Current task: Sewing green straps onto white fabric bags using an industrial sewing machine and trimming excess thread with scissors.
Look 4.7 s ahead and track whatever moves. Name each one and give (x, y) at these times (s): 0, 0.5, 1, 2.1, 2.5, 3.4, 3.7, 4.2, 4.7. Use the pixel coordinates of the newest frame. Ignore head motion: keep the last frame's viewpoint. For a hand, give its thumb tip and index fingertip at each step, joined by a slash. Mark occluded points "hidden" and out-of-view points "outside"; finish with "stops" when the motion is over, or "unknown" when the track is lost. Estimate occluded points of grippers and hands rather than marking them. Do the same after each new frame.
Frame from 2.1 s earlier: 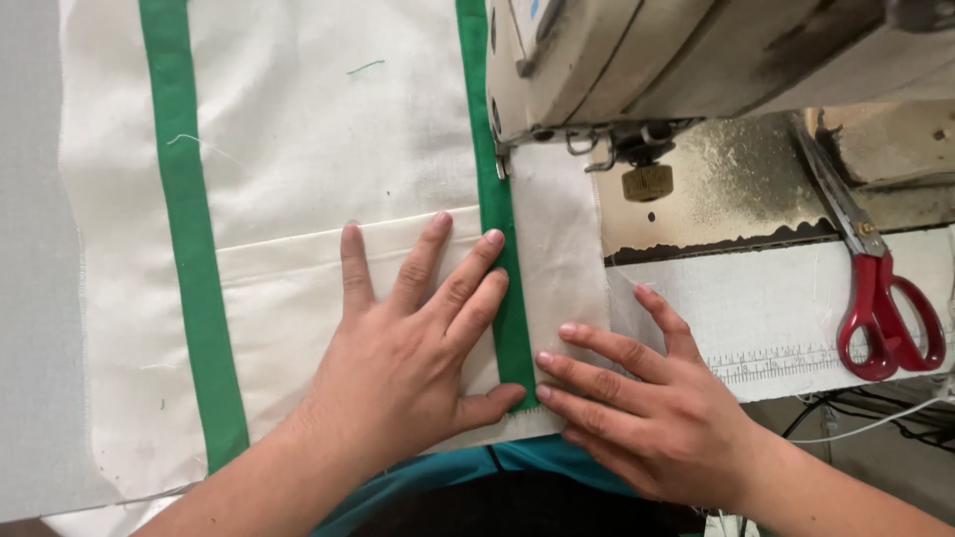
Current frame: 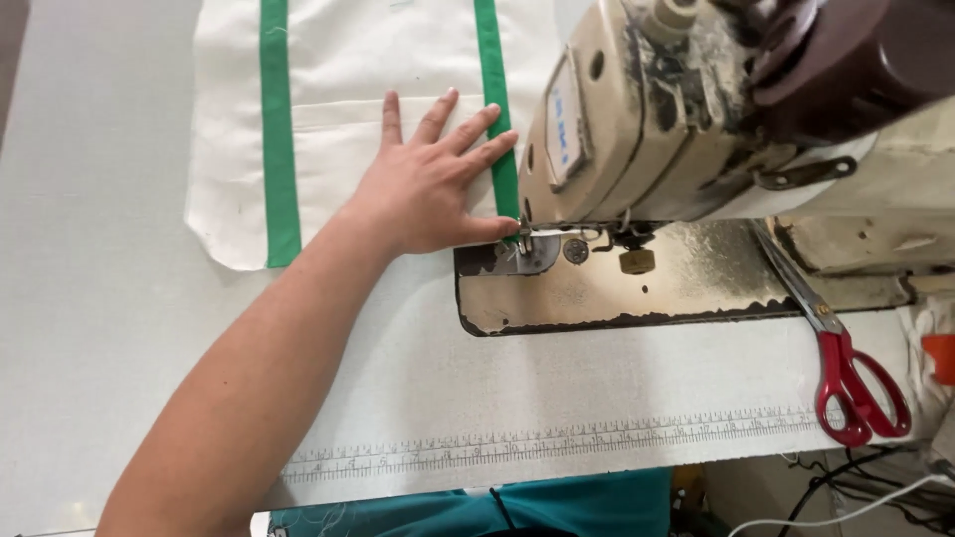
white bag panel with green straps: (380, 104) (386, 94) (120, 194) (226, 385) (182, 281) outside (176, 184) (309, 301) (355, 264)
red-handled scissors: (830, 331) (830, 331) (830, 331) (414, 387) (680, 369) (789, 277) stops
left hand: (524, 227)/(519, 131) (517, 212)/(505, 125) (274, 159)/(181, 113) (360, 360)/(278, 294) (241, 161)/(180, 112) outside (375, 230)/(326, 142) (338, 276)/(259, 202) (292, 309)/(197, 233)

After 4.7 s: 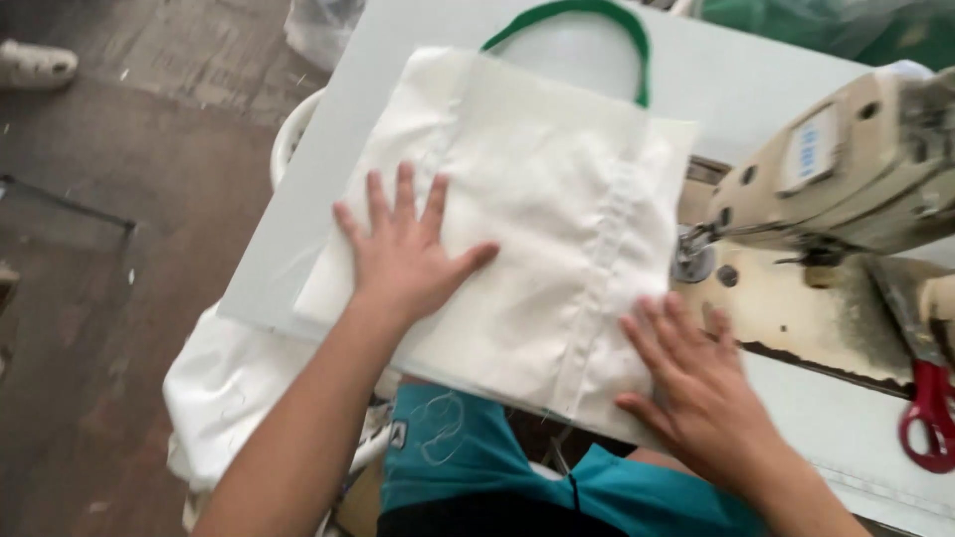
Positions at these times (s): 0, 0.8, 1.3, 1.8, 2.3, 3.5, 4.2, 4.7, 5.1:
white bag panel with green straps: (507, 239) (489, 260) stops
pale yellow fabric square: hidden outside outside outside (412, 522) (505, 219) (537, 225) (498, 228) (499, 231)
left hand: (498, 242)/(440, 171) outside outside outside (279, 520)/(293, 494) (644, 146)/(650, 78) (413, 95)/(407, 101) (355, 127)/(346, 98) (365, 144)/(349, 110)

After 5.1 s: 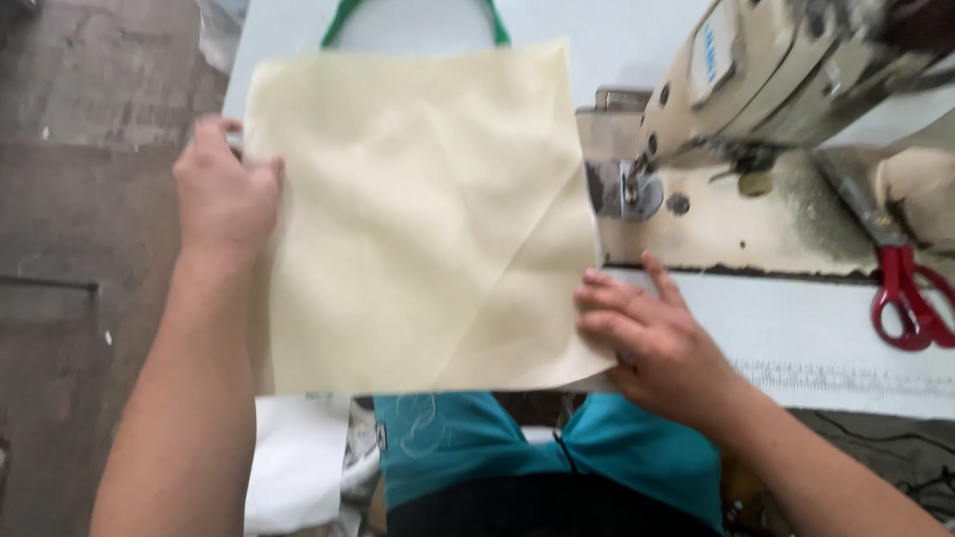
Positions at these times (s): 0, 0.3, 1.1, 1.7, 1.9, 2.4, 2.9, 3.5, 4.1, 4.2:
white bag panel with green straps: (340, 22) (340, 22) (340, 22) (340, 22) (340, 22) (340, 22) (340, 22) (347, 28) (355, 35) (356, 30)
pale yellow fabric square: (425, 221) (428, 216) (422, 212) (433, 213) (439, 220) (427, 213) (432, 213) (410, 212) stops
left hand: (269, 159)/(241, 126) (305, 390)/(275, 330) (266, 375)/(288, 368) (293, 386)/(270, 334) (251, 190)/(249, 207) (264, 171)/(255, 182) (244, 137)/(242, 116) (565, 232)/(555, 181) (582, 220)/(586, 162) (589, 201)/(594, 142)
right hand: (617, 339)/(587, 328) (601, 351)/(598, 353) (607, 358)/(610, 365) (612, 361)/(602, 353) (615, 357)/(602, 350) (602, 339)/(593, 334) (605, 343)/(598, 339) (614, 343)/(602, 338) (601, 342)/(609, 340) (601, 338)/(614, 343)

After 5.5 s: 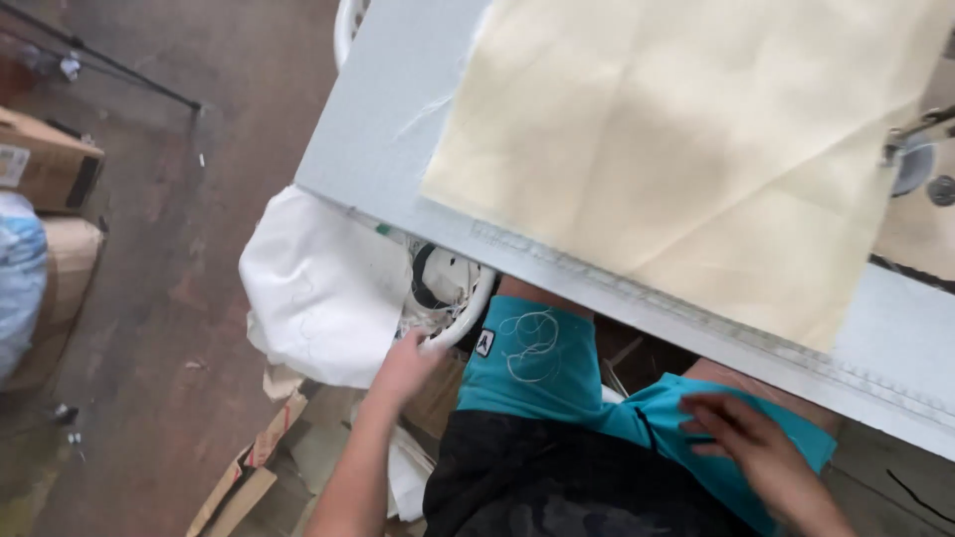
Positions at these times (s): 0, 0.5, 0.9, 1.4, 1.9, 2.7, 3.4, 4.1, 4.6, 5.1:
white hemmed fabric strip: hidden hidden hidden (380, 290) (515, 393) (660, 418) (677, 188) (657, 163) (652, 157) (665, 149)
left hand: (444, 346)/(435, 332) (451, 282)/(449, 282) (453, 267)/(451, 263) (342, 285)/(334, 282) (378, 255)/(318, 199) (593, 447)/(615, 350) (518, 13)/outside (531, 28)/(511, 29) (835, 169)/(828, 143) (839, 148)/(826, 137)
right hand: (703, 408)/(681, 403) (586, 313)/(574, 307) (597, 317)/(602, 307) (554, 370)/(547, 338) (605, 379)/(576, 370) (749, 485)/(772, 489) outside (862, 290)/(872, 283) (876, 306)/(877, 300) (884, 318)/(882, 309)

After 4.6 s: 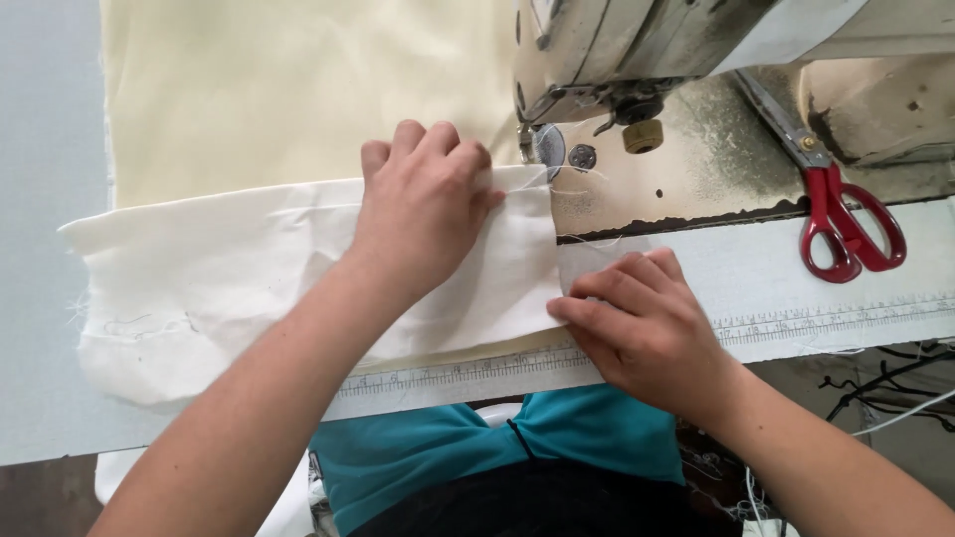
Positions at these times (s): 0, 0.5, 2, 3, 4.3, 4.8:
pale yellow fabric square: (316, 119) (316, 119) (316, 119) (316, 119) (320, 79) (323, 101)
white hemmed fabric strip: (313, 280) (311, 275) (313, 284) (308, 280) (297, 246) (302, 245)
left hand: (496, 194)/(477, 177) (481, 181)/(469, 175) (514, 262)/(483, 188) (525, 252)/(509, 182) (531, 245)/(521, 165) (514, 252)/(507, 209)
right hand: (557, 313)/(555, 307) (570, 318)/(562, 313) (533, 183)/(545, 179) (537, 251)/(534, 206) (533, 244)/(531, 167) (559, 322)/(551, 297)

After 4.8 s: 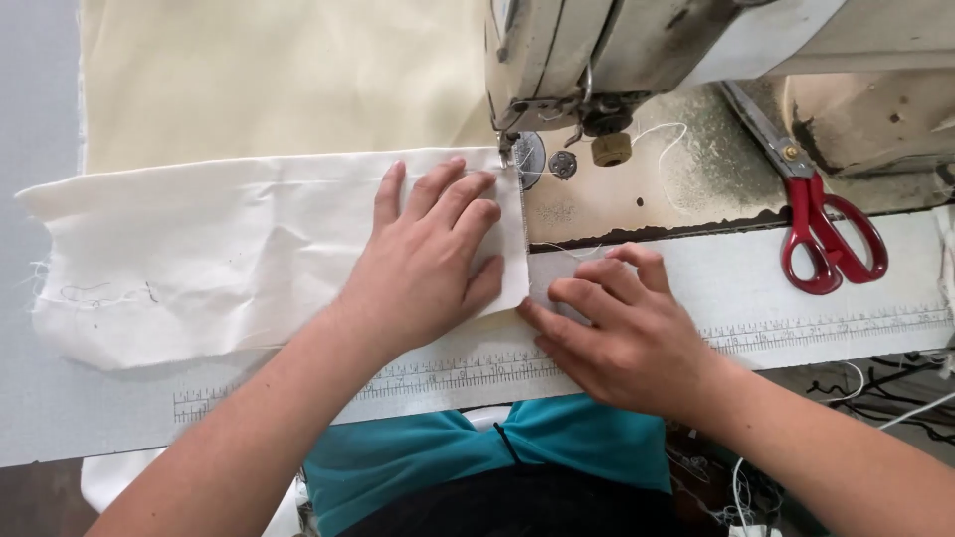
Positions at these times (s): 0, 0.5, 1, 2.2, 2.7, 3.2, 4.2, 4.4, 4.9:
pale yellow fabric square: (291, 112) (289, 94) (281, 26) outside outside (214, 192) (271, 326) (284, 324) (285, 322)
white hemmed fabric strip: (276, 254) (276, 257) (270, 182) (292, 114) (282, 114) (332, 288) (441, 348) (441, 340) (434, 349)
left hand: (493, 261)/(487, 218) (502, 283)/(486, 212) (514, 226)/(481, 137) (452, 30)/outside (461, 45)/outside (181, 181)/(122, 169) (74, 404)/(80, 404) (154, 411)/(84, 403) outside
right hand: (535, 334)/(527, 308) (529, 363)/(533, 318) (524, 303)/(517, 246) unknown

